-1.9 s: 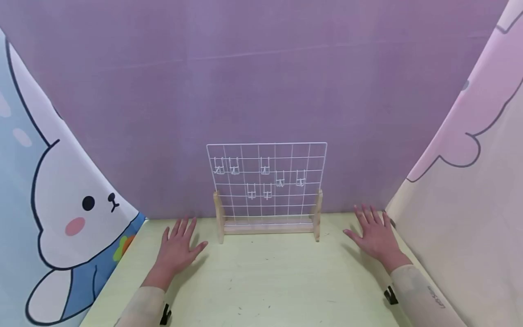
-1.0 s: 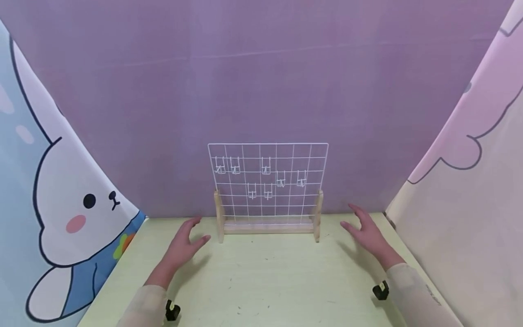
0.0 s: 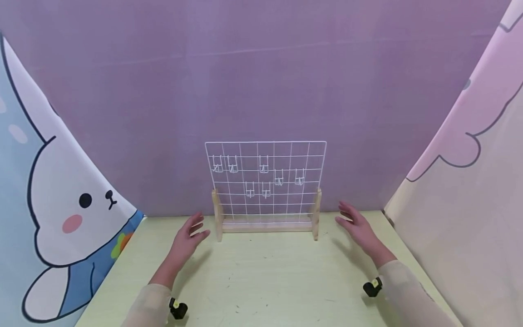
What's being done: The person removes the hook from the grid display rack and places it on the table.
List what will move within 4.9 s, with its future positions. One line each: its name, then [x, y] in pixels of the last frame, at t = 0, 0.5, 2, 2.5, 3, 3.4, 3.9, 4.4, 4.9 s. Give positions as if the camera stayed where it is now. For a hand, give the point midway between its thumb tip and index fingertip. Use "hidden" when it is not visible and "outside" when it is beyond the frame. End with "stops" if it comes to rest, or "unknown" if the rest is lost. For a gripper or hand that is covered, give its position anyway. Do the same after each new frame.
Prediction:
left hand: [203, 222] [205, 223] [208, 231] [209, 231] [209, 221] [205, 199] [208, 178] [213, 170] [214, 170]
right hand: [337, 210] [331, 202] [315, 191] stops

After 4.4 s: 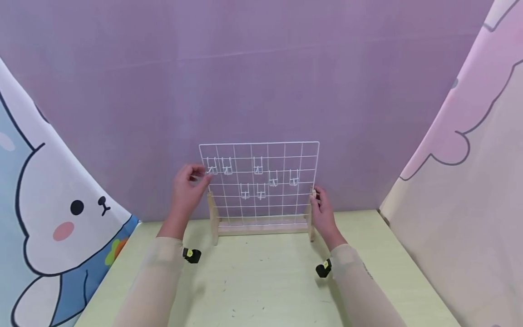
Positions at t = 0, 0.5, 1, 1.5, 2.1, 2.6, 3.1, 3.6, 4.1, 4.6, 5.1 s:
small white wire hook: [212, 167] [212, 167] [211, 164] [207, 168] [210, 186] [214, 197] [216, 205] [220, 213] [225, 219] [227, 226] [228, 231]
left hand: [207, 173] [208, 173] [204, 166] [199, 169] [201, 186] [205, 197] [206, 203] [211, 210] [216, 216] [219, 222] [221, 229]

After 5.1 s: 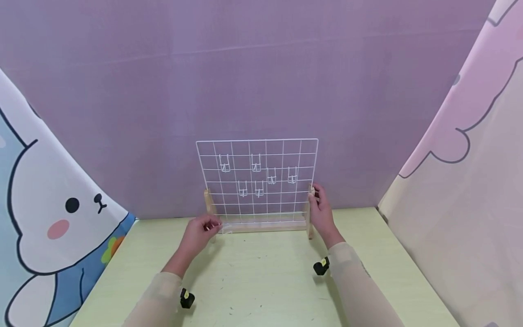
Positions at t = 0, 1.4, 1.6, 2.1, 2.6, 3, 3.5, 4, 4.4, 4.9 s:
small white wire hook: [226, 229] [227, 238] [226, 239] stops
left hand: [219, 227] [221, 233] [220, 234] [219, 235] [219, 235] [218, 233] [217, 225] [217, 215] [219, 203] [220, 186]

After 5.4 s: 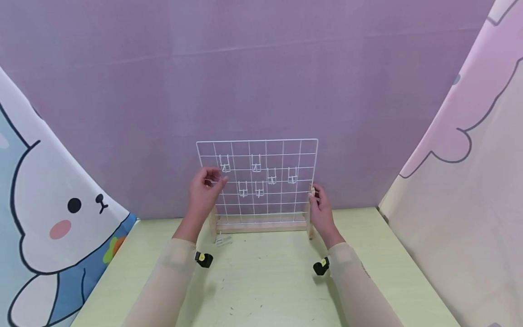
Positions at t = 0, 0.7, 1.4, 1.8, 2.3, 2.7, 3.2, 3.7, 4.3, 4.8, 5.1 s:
small white wire hook: [226, 164] [226, 164] [225, 164] [224, 163] [224, 161] [224, 161] [222, 166] [219, 174] [216, 182] [217, 188] [219, 193]
left hand: [222, 175] [224, 171] [223, 170] [221, 169] [218, 165] [217, 165] [214, 169] [211, 177] [209, 185] [210, 191] [211, 196]

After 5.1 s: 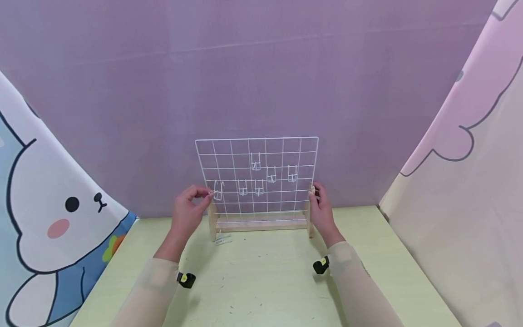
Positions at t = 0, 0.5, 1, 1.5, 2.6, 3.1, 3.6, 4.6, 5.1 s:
small white wire hook: [218, 192] [221, 199] [223, 205] [228, 208] [235, 213] [238, 216] [241, 222] [243, 227] [244, 228]
left hand: [211, 195] [213, 201] [215, 206] [219, 209] [227, 215] [231, 218] [233, 220] [237, 224] [238, 225]

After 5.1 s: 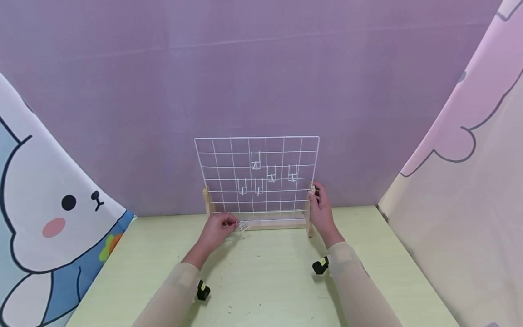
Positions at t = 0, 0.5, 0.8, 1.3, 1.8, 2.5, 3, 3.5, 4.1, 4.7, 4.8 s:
left hand: [237, 225] [237, 226] [237, 227] [238, 228] [239, 230] [238, 229] [237, 224] [236, 216] [236, 209] [237, 201] [238, 199]

